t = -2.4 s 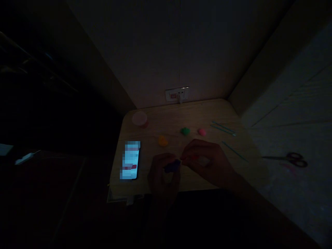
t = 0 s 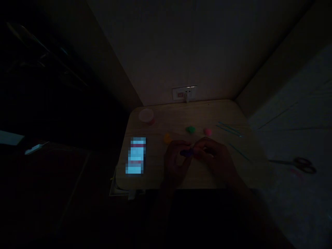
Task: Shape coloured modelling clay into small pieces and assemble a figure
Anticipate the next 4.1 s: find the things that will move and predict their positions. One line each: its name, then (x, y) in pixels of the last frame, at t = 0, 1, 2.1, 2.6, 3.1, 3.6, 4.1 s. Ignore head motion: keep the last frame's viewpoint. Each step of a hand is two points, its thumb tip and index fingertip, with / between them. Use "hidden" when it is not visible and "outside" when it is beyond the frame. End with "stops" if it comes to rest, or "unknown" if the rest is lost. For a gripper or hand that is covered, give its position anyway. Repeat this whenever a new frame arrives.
purple clay piece: (187, 153) (183, 158) (184, 160) (183, 159) (183, 158) (179, 159) (179, 161)
left hand: (193, 155)/(190, 150) (191, 160)/(181, 154) (186, 161)/(184, 158) (185, 161)/(182, 158) (185, 164)/(179, 152) (176, 159)/(181, 153) (186, 157)/(187, 162)
right hand: (193, 149)/(194, 154) (191, 156)/(188, 158) (194, 157)/(190, 162) (192, 160)/(190, 163) (203, 154)/(198, 161) (198, 153)/(197, 157) (199, 139)/(202, 150)

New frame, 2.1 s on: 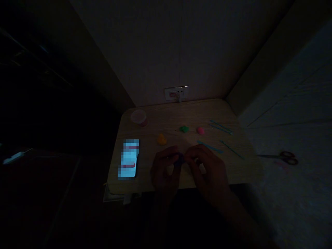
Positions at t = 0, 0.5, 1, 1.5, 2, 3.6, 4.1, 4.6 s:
purple clay piece: (179, 160) (178, 159) (178, 159) (174, 160) (174, 162) (171, 147) stops
green clay piece: (184, 129) (184, 129) (184, 129) (184, 129) (184, 129) (174, 116) (168, 114) (157, 122)
small pink plastic cup: (139, 118) (139, 118) (139, 118) (139, 118) (139, 118) (138, 119) (147, 121) (154, 124)
left hand: (181, 161)/(178, 159) (180, 161)/(176, 159) (179, 165)/(174, 153) (170, 160)/(175, 153) (181, 157)/(182, 162) (147, 123)/(137, 115) (155, 128)/(144, 116) (161, 132)/(153, 118)
right hand: (189, 157)/(185, 162) (186, 160)/(184, 163) (197, 154)/(193, 160) (192, 153)/(191, 157) (193, 138)/(197, 149) (171, 120)/(170, 116) (170, 117)/(168, 110) (160, 120)/(155, 120)

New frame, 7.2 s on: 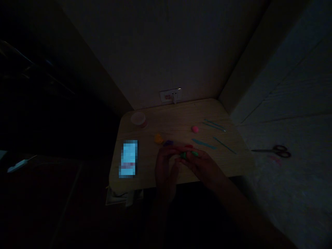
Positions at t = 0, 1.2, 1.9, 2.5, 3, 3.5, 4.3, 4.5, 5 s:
green clay piece: (187, 155) hidden hidden hidden hidden (171, 164) hidden hidden hidden
left hand: (180, 160)/(176, 153) (188, 165)/(191, 158) (178, 168)/(171, 152) (168, 165)/(171, 153) (171, 165)/(175, 174) (168, 148)/(171, 155) (168, 156)/(170, 138) (170, 170)/(164, 143) (163, 159)/(177, 140)
right hand: (186, 153)/(180, 150) (181, 163)/(174, 168) (184, 149)/(185, 168) (170, 162)/(171, 142) (194, 164)/(194, 141) (209, 149)/(193, 140) (161, 167)/(159, 141) (161, 183)/(156, 152) (174, 172)/(172, 140)

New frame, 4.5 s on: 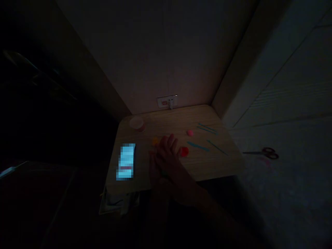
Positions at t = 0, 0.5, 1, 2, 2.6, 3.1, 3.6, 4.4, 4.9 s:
green clay piece: hidden hidden hidden hidden (178, 163) (203, 155) (200, 153) (196, 151) (192, 159)
left hand: (165, 169)/(160, 145) (159, 159)/(173, 143) (169, 154)/(179, 140) (166, 158)/(169, 164) (159, 153)/(173, 148) (164, 158)/(176, 149) (163, 161)/(169, 157) (167, 162)/(171, 162) (150, 152)/(148, 152)
right hand: (157, 182)/(153, 153) (170, 171)/(167, 142) (158, 172)/(158, 143) (227, 144)/(197, 134) (179, 171)/(175, 153) (205, 144)/(198, 155) (204, 143)/(205, 152) (196, 146)/(194, 142) (186, 150)/(187, 146)

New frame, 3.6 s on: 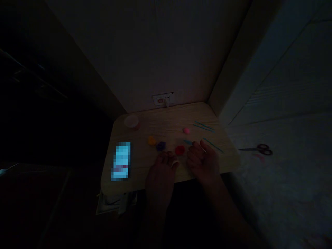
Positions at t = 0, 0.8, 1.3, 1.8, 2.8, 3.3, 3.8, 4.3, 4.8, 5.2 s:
green clay piece: (196, 151) (193, 149) (190, 157) (187, 151) (181, 139) (182, 139) (192, 153) (180, 142) (171, 133) (171, 133)
small pink plastic cup: (132, 122) (132, 122) (132, 122) (131, 123) (127, 114) stops
left hand: (158, 160)/(165, 155) (162, 161)/(167, 161) (145, 151)/(143, 151) (138, 124)/(127, 113) (131, 128)/(123, 119) (160, 144)/(159, 142) (193, 153)/(196, 140) (167, 133)/(169, 132) (169, 139)/(168, 125) (160, 150)/(166, 146)
right hand: (200, 141)/(200, 150) (192, 144)/(190, 140) (182, 148)/(183, 144) (184, 142)/(182, 146) (177, 124)/(175, 136) (177, 127)/(175, 123) (197, 129)/(180, 128) (219, 126)/(206, 124) (219, 133)/(208, 133) (208, 139)/(203, 141)

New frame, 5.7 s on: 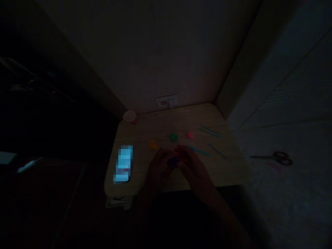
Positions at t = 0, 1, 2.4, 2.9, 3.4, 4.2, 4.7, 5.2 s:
purple clay piece: (173, 163) (181, 165) (181, 146) (187, 147) (187, 147) (173, 139) (163, 133) (172, 129)
small pink plastic cup: (130, 117) (130, 117) hidden hidden (127, 116) (127, 116) (127, 116) (138, 123)
left hand: (176, 163)/(179, 156) (152, 169)/(156, 146) unknown
right hand: (179, 161)/(177, 149) (173, 158)/(166, 161) (183, 147)/(180, 142) (186, 145)/(182, 147) (185, 145)/(187, 160) (164, 151)/(168, 167) (158, 140)/(165, 132) (170, 134)/(173, 126)

